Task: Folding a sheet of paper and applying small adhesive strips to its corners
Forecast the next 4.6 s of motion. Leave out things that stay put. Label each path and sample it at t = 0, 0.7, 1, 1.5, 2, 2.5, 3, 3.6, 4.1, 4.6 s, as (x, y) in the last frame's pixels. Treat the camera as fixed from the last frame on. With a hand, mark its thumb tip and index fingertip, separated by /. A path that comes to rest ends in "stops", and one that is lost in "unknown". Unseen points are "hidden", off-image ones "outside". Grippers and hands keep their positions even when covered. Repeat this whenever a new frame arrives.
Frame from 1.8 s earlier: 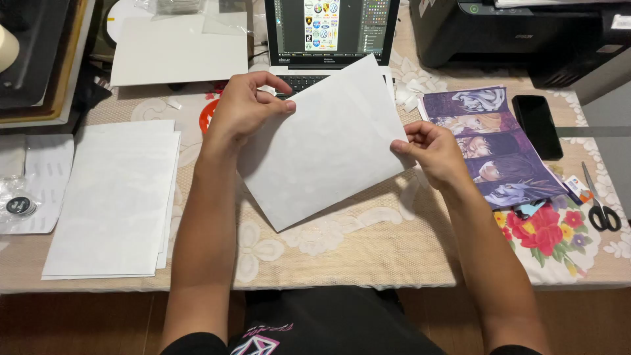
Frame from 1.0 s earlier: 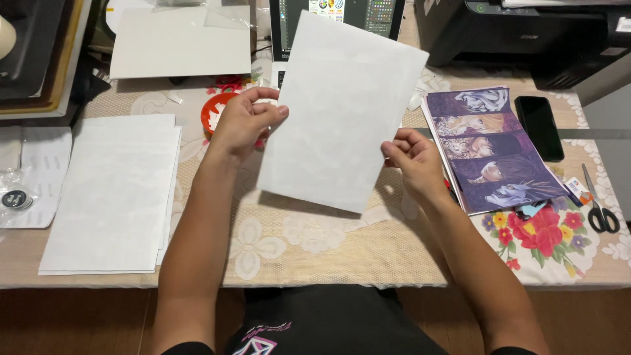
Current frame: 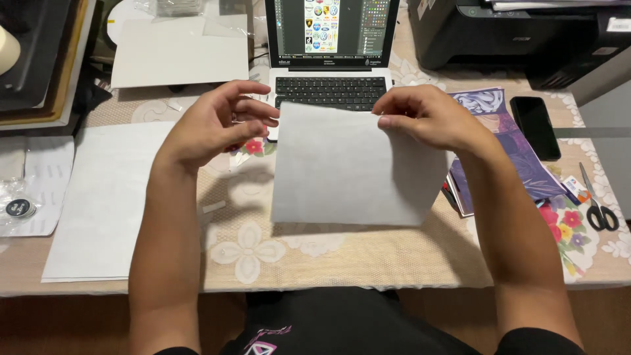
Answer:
white paper-covered sheet: (355, 168) (323, 129) (318, 133) (83, 132) (108, 199) (112, 189) stops
purple anime print: (498, 146) (498, 146) (498, 146) (498, 146) (498, 146) (498, 146) (483, 149) (484, 148) (488, 152) (488, 159)
left hand: (261, 130)/(267, 91) (285, 146)/(294, 132) (273, 162)/(279, 137) (40, 192)/(22, 159) (67, 229)/(55, 207) (72, 229)/(47, 217) (150, 186)/(125, 169) (243, 192)/(232, 175) (228, 91)/(215, 84) (237, 77)/(235, 81)
right hand: (379, 121)/(373, 115) (369, 88)/(407, 46) (366, 144)/(381, 144) (351, 180)/(347, 171) (379, 189)/(375, 181) (427, 181)/(425, 171) (479, 166)/(520, 144) (505, 164)/(555, 134) (535, 159)/(547, 155) (544, 168)/(549, 159)

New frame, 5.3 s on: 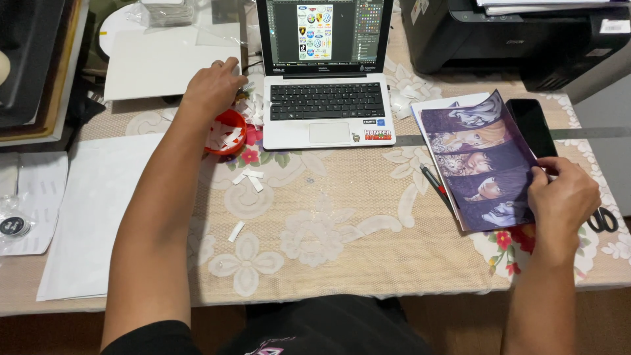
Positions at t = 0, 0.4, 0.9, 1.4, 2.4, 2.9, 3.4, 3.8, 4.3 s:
purple anime print: (481, 162) (479, 162) (479, 162) (477, 163) (474, 163) (473, 162) stops
left hand: (229, 91)/(240, 86) (224, 87)/(245, 81) (221, 92)/(234, 87) (213, 90)/(227, 87) (219, 87)/(225, 88) (220, 86)/(228, 72) (188, 99)/(207, 75) (212, 99)/(208, 90) (231, 95)/(228, 80)
right hand: (539, 170)/(540, 162) (536, 170)/(538, 163) (537, 172)/(538, 166) (535, 172)/(537, 166) (531, 171)/(532, 166) (528, 171)/(529, 166) (527, 172)/(528, 167) stops

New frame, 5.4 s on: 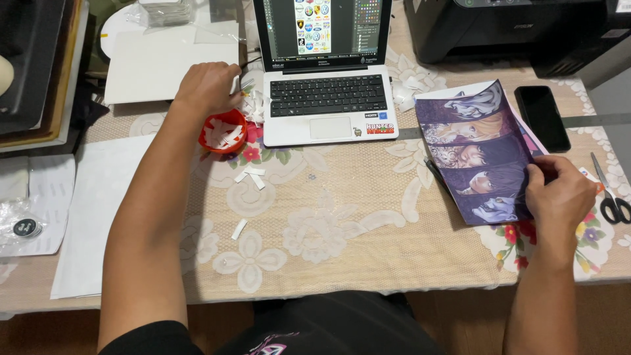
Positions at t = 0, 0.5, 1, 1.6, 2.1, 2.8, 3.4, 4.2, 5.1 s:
glossy white board: (174, 62) (174, 62) (171, 62) (171, 63) (171, 66) (178, 66) (180, 67) (284, 155) (347, 153)
left hand: (236, 94)/(232, 78) (235, 93)/(239, 90) (212, 104)/(229, 72) (174, 86)/(190, 83) (194, 79)/(199, 84) (207, 89)/(207, 88) (221, 98)/(210, 85) (306, 213)/(316, 200) (309, 185)/(302, 159)
right hand: (533, 166)/(536, 160) (531, 166)/(534, 160) (524, 163)/(539, 155) (472, 155)/(488, 143) (387, 152)/(390, 139) (255, 84)/(257, 75) (250, 92)/(246, 72) (372, 102)/(349, 101) (420, 200)/(416, 178)

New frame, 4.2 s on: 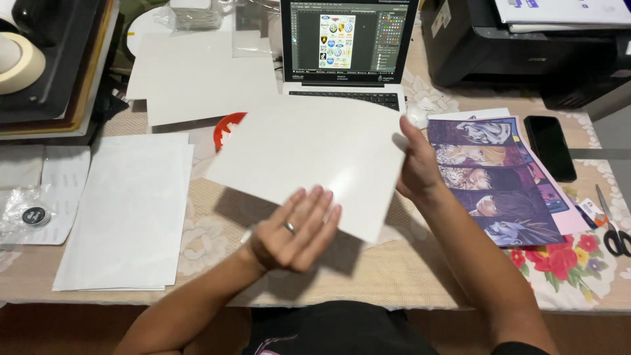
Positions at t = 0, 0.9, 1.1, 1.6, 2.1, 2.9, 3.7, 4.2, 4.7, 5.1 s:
glossy white board: (314, 163) (375, 166) (333, 123) (300, 129) (295, 132) (290, 133) (274, 137) (274, 136) (271, 138) (306, 133)
left hand: (330, 221)/(340, 209) (332, 194)/(326, 168) (324, 186)/(305, 161) (321, 203)/(286, 175) (322, 205)/(279, 179) (319, 209)/(275, 182) (325, 217)/(278, 189) (321, 213)/(276, 187) (320, 213)/(275, 188) (317, 203)/(285, 176)
right hand: (398, 119)/(372, 115) (438, 217)/(434, 195) (373, 257)/(374, 239) (385, 234)/(385, 232) (388, 238)/(388, 237) (390, 243)/(390, 240) (391, 242)/(391, 239) (389, 240)/(389, 239) (387, 238)/(390, 238) (390, 247)/(390, 246)

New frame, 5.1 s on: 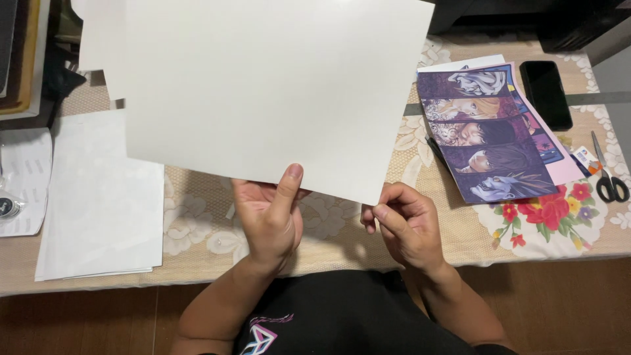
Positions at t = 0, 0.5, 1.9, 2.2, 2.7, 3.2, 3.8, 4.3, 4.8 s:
glossy white board: (272, 89) (268, 94) (302, 101) (300, 102) (294, 97) (292, 97) (293, 99) (304, 101) (295, 89)
left hand: (294, 169)/(257, 142) (292, 168)/(257, 143) (296, 168)/(272, 148) (293, 173)/(272, 154) (295, 171)/(270, 149) stops

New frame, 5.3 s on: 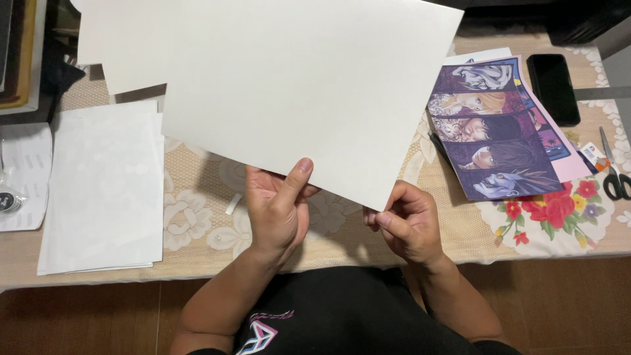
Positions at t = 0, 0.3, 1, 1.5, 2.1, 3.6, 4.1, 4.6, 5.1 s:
glossy white board: (304, 84) (298, 84) (264, 114) (312, 152) (330, 167) (330, 192) stops
purple anime print: (487, 128) (487, 128) (487, 128) (487, 128) (487, 128) (484, 129) (489, 130) (355, 179) (332, 187)
left hand: (300, 163)/(278, 146) (297, 160)/(275, 144) (261, 187)/(247, 145) (208, 177)/(223, 150) (239, 206)/(278, 175) (296, 206)/(272, 178) (300, 199)/(283, 175) (303, 190)/(300, 183) (289, 223)/(272, 194)
right hand: (374, 217)/(380, 212) (372, 216)/(381, 210) (398, 179)/(402, 180) (445, 139)/(445, 139) (393, 148)/(388, 137) (522, 182)/(568, 163) (494, 192)/(498, 184) (305, 258)/(315, 249) (358, 254)/(357, 219)

